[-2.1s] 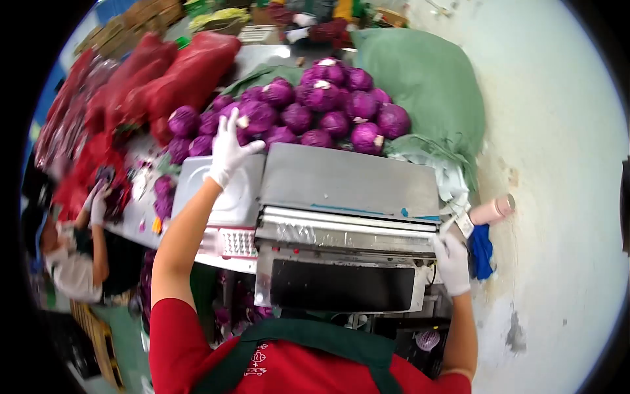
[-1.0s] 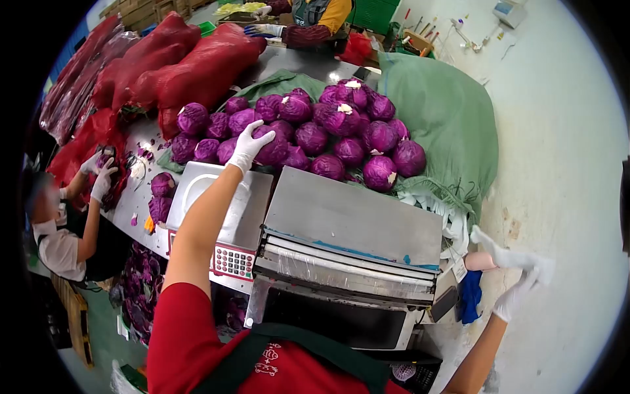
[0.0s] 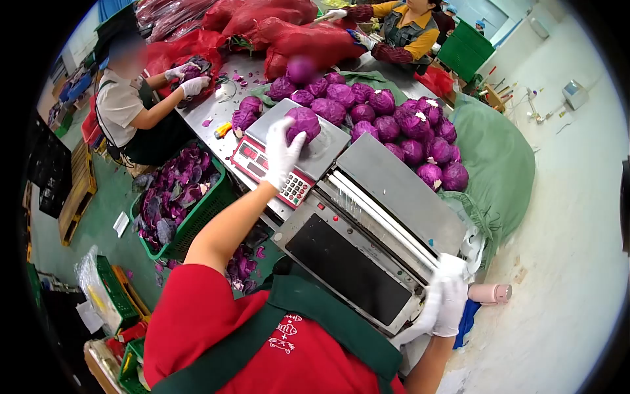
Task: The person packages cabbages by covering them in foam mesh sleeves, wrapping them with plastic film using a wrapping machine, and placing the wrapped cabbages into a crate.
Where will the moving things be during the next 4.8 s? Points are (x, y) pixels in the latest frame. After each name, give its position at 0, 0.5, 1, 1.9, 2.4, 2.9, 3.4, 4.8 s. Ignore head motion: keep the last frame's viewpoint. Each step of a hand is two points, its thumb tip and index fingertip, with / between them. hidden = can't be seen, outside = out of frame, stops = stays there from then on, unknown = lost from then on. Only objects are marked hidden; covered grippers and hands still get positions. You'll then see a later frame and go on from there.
purple cabbage: (301, 125) (299, 127) (299, 127) (280, 159) (335, 264) (422, 216) (420, 209) (430, 202)
white foam mesh sleeve: (431, 305) (374, 283) (322, 200) (282, 147) (333, 262) (421, 219) (420, 211) (431, 201)
left hand: (312, 145)/(294, 119) (357, 242)/(356, 232) (304, 195)/(310, 200) (266, 131)/(284, 138) (325, 198)/(345, 210) (425, 202)/(429, 191) (426, 181)/(423, 187) (429, 205)/(434, 183)
right hand: (444, 280)/(439, 272) (370, 254)/(365, 251) (348, 178)/(341, 182) (314, 133)/(309, 136) (384, 250)/(361, 246) (444, 215)/(428, 204) (444, 202)/(432, 199) (429, 223)/(443, 196)

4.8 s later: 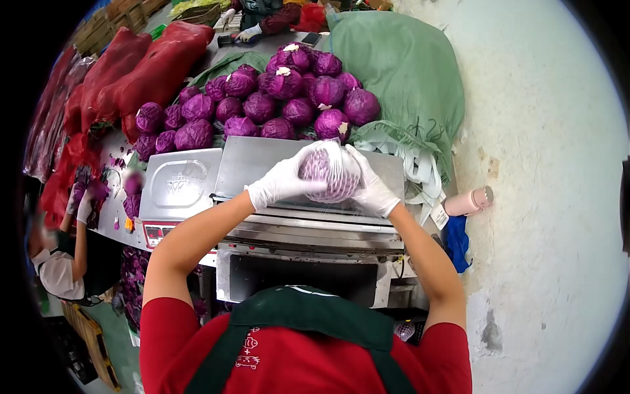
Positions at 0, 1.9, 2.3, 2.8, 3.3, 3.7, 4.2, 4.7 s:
purple cabbage: (330, 172) (320, 363) (304, 372) (391, 370) (406, 347) hidden hidden hidden
white foam mesh sleeve: (330, 172) (315, 355) (297, 365) (381, 364) (402, 346) hidden hidden hidden
clear plastic film piece: (330, 179) (315, 355) (300, 367) (381, 364) (402, 346) hidden hidden hidden
left hand: (325, 185)/(323, 148) (331, 322)/(333, 312) (331, 348)/(322, 354) (380, 340)/(378, 337) (347, 330)/(344, 330) (319, 326)/(323, 313) (125, 214)/(123, 207) (156, 121)/(135, 96)
right hand: (343, 196)/(344, 154) (313, 333)/(307, 329) (319, 351)/(313, 342) (400, 366)/(390, 354) (415, 350)/(403, 344) (403, 321)/(406, 316) unknown

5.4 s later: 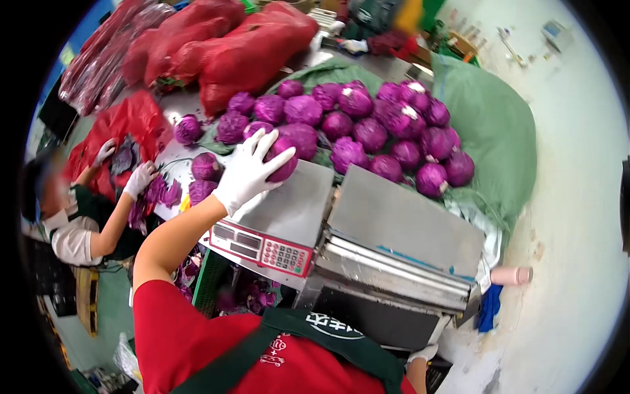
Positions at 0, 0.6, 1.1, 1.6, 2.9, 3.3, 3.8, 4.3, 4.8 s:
purple cabbage: (276, 159) (290, 184) (288, 187) stops
white foam mesh sleeve: hidden (501, 271) (486, 280) (427, 361) (381, 327) (393, 334) (382, 348) (377, 338) (367, 335)
left hand: (276, 182)/(292, 150) (298, 210)/(321, 178) (454, 291)/(463, 271) (424, 313)/(425, 305) (257, 188)/(255, 185) (227, 271)/(225, 263) (353, 322)/(349, 308) (367, 313)/(361, 301) (338, 297)/(342, 288)
right hand: (432, 350)/(432, 337) (495, 281)/(499, 275) (488, 279)/(492, 274) (429, 310)/(417, 285) (362, 279)/(353, 277) (375, 286)/(366, 291) (367, 302)/(360, 312) (380, 286)/(371, 292) (343, 273)/(344, 281)

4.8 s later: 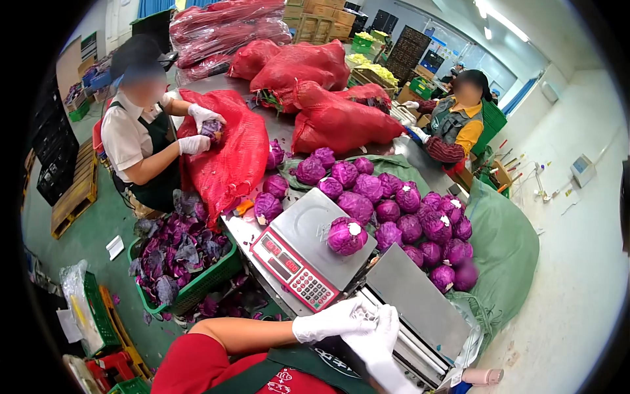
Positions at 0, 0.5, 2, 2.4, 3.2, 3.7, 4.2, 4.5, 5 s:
purple cabbage: (346, 236) (346, 236) (303, 292) (313, 317) (448, 338) (433, 322) stops
white foam mesh sleeve: (380, 359) (390, 340) (300, 294) (313, 314) (446, 340) (433, 323) stops
clear plastic film piece: hidden hidden hidden hidden hidden hidden (414, 353) (415, 353) (473, 331)
left hand: (374, 318)/(375, 315) (368, 303)/(374, 301) (299, 259)/(316, 277) (307, 260)/(332, 271) (466, 326)/(463, 316) (449, 303)/(444, 303) (385, 305)/(407, 305) (389, 322)/(402, 328) (459, 328)/(477, 300)
right hand: (379, 306)/(375, 313) (395, 290)/(387, 300) (337, 286)/(318, 303) (365, 310)/(354, 304) (468, 326)/(457, 320) (458, 313)/(449, 307) (454, 362)/(463, 348) (435, 367)/(434, 365) (494, 338)/(496, 335)

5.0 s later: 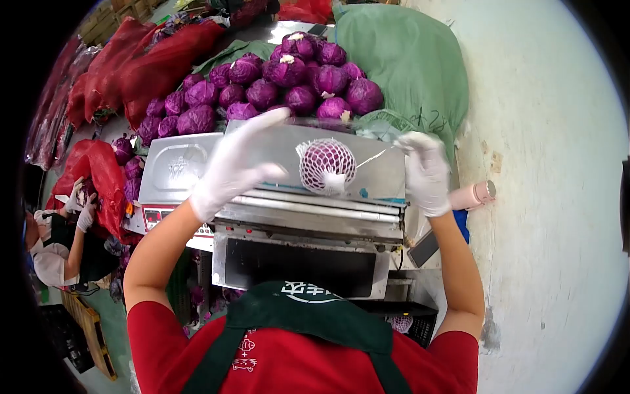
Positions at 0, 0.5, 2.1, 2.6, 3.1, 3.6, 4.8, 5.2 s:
purple cabbage: (327, 165) (328, 201) (332, 309) (298, 342) (365, 349) (383, 362) hidden hidden
white foam mesh sleeve: (327, 166) (328, 202) (332, 309) (298, 341) (363, 348) (382, 362) hidden hidden
clear plastic film piece: (335, 158) (328, 202) (331, 312) (293, 347) (372, 355) (386, 364) hidden hidden
left hand: (288, 168)/(287, 113) (322, 172)/(329, 186) (324, 304)/(332, 299) (281, 303)/(298, 293) (370, 340)/(370, 328) (375, 331)/(365, 329) (184, 117)/(174, 120) (204, 109)/(187, 103)
right hand: (413, 148)/(413, 142) (349, 222)/(346, 183) (329, 312)/(325, 304) (302, 308)/(289, 307) (393, 366)/(384, 343) (396, 365)/(389, 370) (400, 274)/(391, 274) (400, 274)/(393, 270)

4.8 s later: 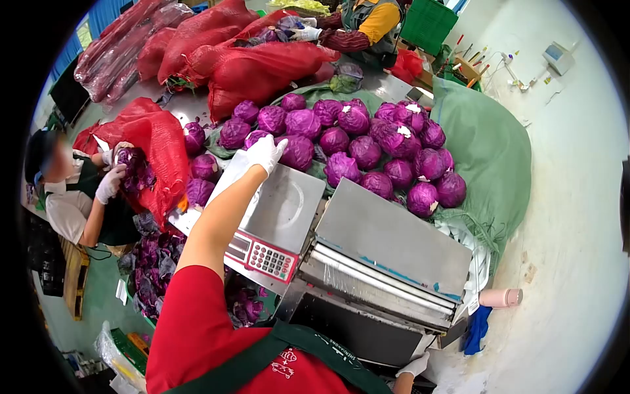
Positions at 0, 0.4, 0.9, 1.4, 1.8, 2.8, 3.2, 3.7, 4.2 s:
large purple cabbage: (295, 152) (309, 153) (311, 153) (303, 134) (282, 187) (277, 190) stops
white foam mesh sleeve: hidden hidden hidden hidden hidden (471, 313) (427, 373) (414, 346) (264, 176)
left hand: (286, 144)/(271, 140) (313, 148)/(295, 131) (319, 169)/(309, 125) (304, 146)/(290, 114) (283, 203)/(262, 173) (429, 300)/(434, 274) (434, 326)/(432, 322) (364, 341)/(367, 334) (226, 178)/(226, 185)
right hand: (428, 351)/(419, 349) (428, 351)/(422, 346) (427, 352)/(418, 349) (425, 352)/(417, 349) (426, 350)/(419, 348) (476, 314)/(474, 313) (442, 335)/(436, 317) (401, 300)/(391, 310) (296, 154)/(304, 157)

